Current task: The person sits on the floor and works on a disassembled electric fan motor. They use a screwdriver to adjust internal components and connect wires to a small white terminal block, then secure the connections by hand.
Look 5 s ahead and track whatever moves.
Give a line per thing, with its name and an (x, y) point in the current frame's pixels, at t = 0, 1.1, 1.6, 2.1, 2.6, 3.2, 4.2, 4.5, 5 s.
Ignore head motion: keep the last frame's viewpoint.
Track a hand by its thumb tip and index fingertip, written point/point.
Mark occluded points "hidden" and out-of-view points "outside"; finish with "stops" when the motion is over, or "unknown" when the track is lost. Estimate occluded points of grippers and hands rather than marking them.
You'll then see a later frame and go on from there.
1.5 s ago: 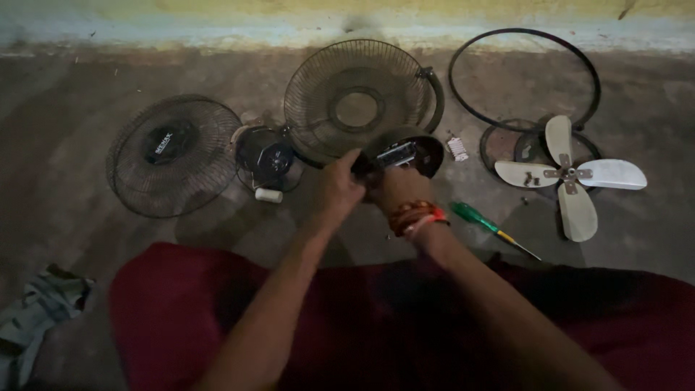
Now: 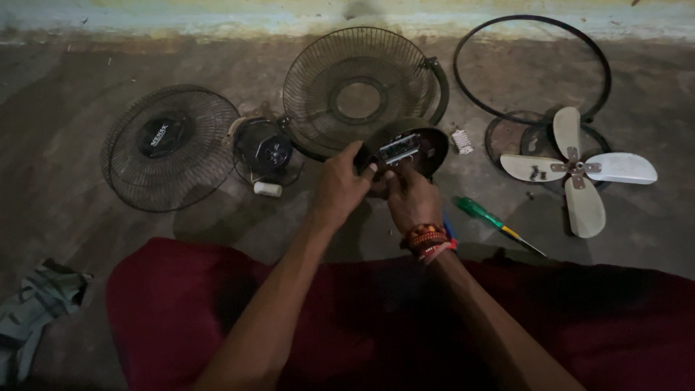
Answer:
left hand: (376, 163)/(367, 142) (367, 164)/(368, 146) (364, 171)/(364, 154) (372, 167)/(365, 147) (363, 156)/(370, 141) (371, 168)/(361, 138) (369, 169)/(364, 143) (368, 170)/(363, 143) (365, 165)/(366, 143)
right hand: (390, 174)/(392, 165) (392, 175)/(397, 174) (379, 161)/(394, 168) (374, 166)/(378, 167) (400, 204)/(405, 195) (413, 224)/(410, 201) (384, 161)/(391, 163) (380, 157)/(391, 162) (383, 153)/(405, 157)

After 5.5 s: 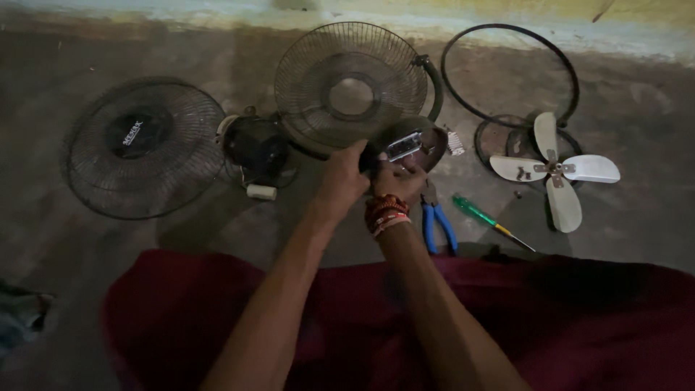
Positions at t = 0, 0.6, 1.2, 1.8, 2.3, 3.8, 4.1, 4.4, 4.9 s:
left hand: (368, 167)/(367, 143) (367, 167)/(369, 141) (372, 166)/(371, 149) (374, 169)/(364, 144) (376, 167)/(371, 148) (388, 171)/(376, 148) stops
right hand: (384, 154)/(410, 162) (386, 155)/(406, 166) (383, 157)/(405, 164) (385, 153)/(396, 166) (384, 155)/(397, 164) (408, 193)/(415, 187) (402, 194)/(412, 188) (399, 191)/(407, 185) (396, 191)/(404, 183)

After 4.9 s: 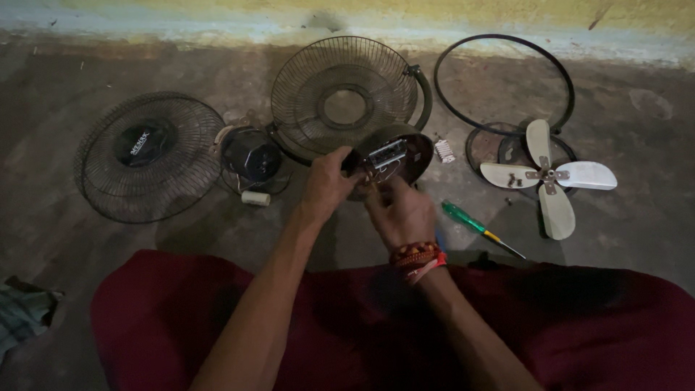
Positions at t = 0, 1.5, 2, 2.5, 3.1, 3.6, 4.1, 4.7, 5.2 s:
dark round fan base with switch assembly: (392, 159) (391, 155) (391, 155) (388, 158) (391, 155) (392, 156) (394, 156) (391, 156) (374, 163)
small yellow screwdriver: (376, 187) hidden hidden hidden hidden hidden hidden hidden (459, 188)
left hand: (365, 174)/(355, 157) (363, 170)/(355, 157) (366, 170)/(354, 151) (357, 172)/(354, 151) (358, 170)/(354, 152) (355, 171)/(356, 150) (353, 170)/(356, 152) (360, 175)/(356, 151) (340, 171)/(332, 145)
right hand: (371, 195)/(380, 188) (376, 169)/(389, 176) (373, 176)/(386, 177) (377, 175)/(373, 178) (380, 165)/(378, 172) (362, 189)/(369, 183) (360, 180)/(353, 175) (375, 195)/(384, 180) (451, 193)/(455, 184)

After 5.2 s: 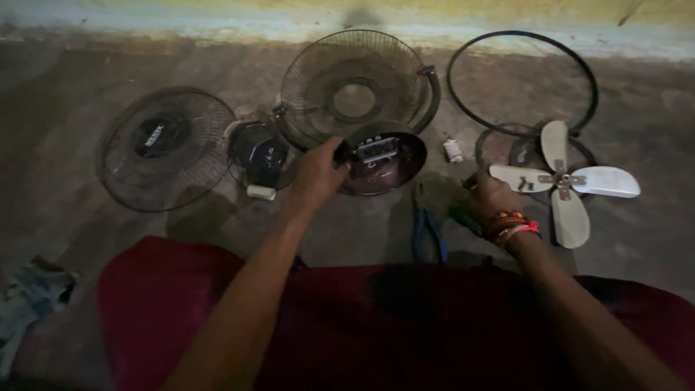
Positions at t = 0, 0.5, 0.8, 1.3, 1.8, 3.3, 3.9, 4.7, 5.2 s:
small yellow screwdriver: (471, 186) (483, 196) stops
small white ribbed terminal block: (453, 151) (453, 151) (453, 151) (453, 151) (453, 147) (415, 182) (399, 184) (401, 181) (402, 187)
left hand: (347, 166)/(339, 140) (372, 133)/(369, 117) (370, 136)/(368, 120) (370, 138)/(367, 121) (373, 130)/(373, 114) (406, 185)/(402, 180) (393, 192)/(386, 178) stops
right hand: (463, 191)/(468, 182) (416, 172)/(424, 133) (409, 184)/(416, 137) (408, 190)/(414, 137) (473, 147)/(474, 133) (425, 196)/(432, 166) (423, 193)/(424, 182) (422, 190)/(417, 174) (414, 195)/(415, 180)

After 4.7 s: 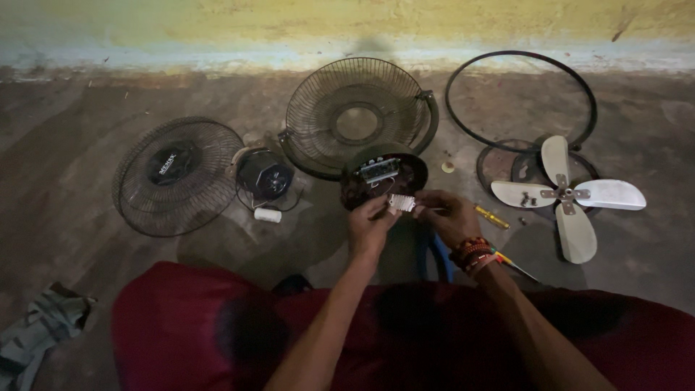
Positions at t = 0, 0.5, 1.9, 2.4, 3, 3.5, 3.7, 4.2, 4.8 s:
small cream round washer: (447, 167) (447, 167) (447, 167) (447, 167) (447, 167) (447, 167) (438, 174) (412, 194) (373, 203)
left hand: (395, 213)/(387, 199) (395, 214)/(388, 201) (385, 222)/(381, 212) (369, 204)/(370, 201) (377, 206)/(375, 207) (398, 192)/(394, 193) (382, 200)/(380, 199) (367, 201)/(369, 206) (366, 199)/(376, 203)
right hand: (423, 210)/(419, 194) (416, 215)/(417, 200) (411, 218)/(415, 203) (413, 213)/(413, 201) (415, 206)/(418, 192) (443, 166)/(450, 167) (439, 174)/(449, 162) (419, 195)/(422, 195) (378, 200)/(379, 196)

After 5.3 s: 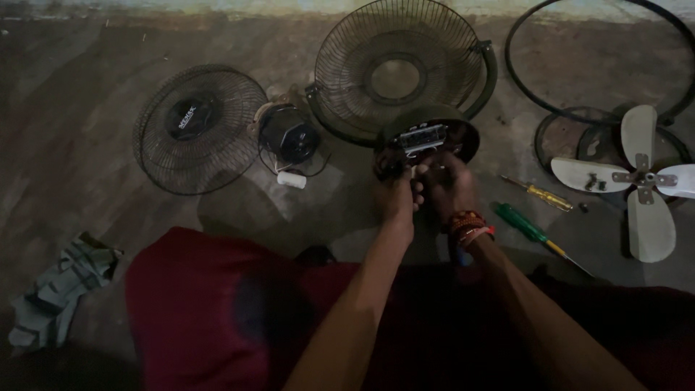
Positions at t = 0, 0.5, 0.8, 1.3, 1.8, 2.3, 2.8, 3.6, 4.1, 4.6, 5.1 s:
left hand: (408, 167)/(420, 172) (406, 166)/(418, 169) (411, 164)/(425, 170) (415, 163)/(422, 167) (414, 166)/(424, 173) (413, 163)/(421, 167) (419, 170)/(421, 175) (414, 175)/(413, 179) (411, 177)/(410, 174) (412, 193)/(418, 163) (411, 187)/(421, 162)
right hand: (423, 167)/(426, 165) (427, 176)/(428, 161) (429, 175)/(435, 154) (433, 175)/(442, 149) (437, 172)/(443, 150) (432, 179)/(442, 152) (435, 182)/(437, 163) (434, 181)/(433, 170) (434, 180)/(430, 173) (433, 179)/(426, 174) (432, 176)/(431, 168)

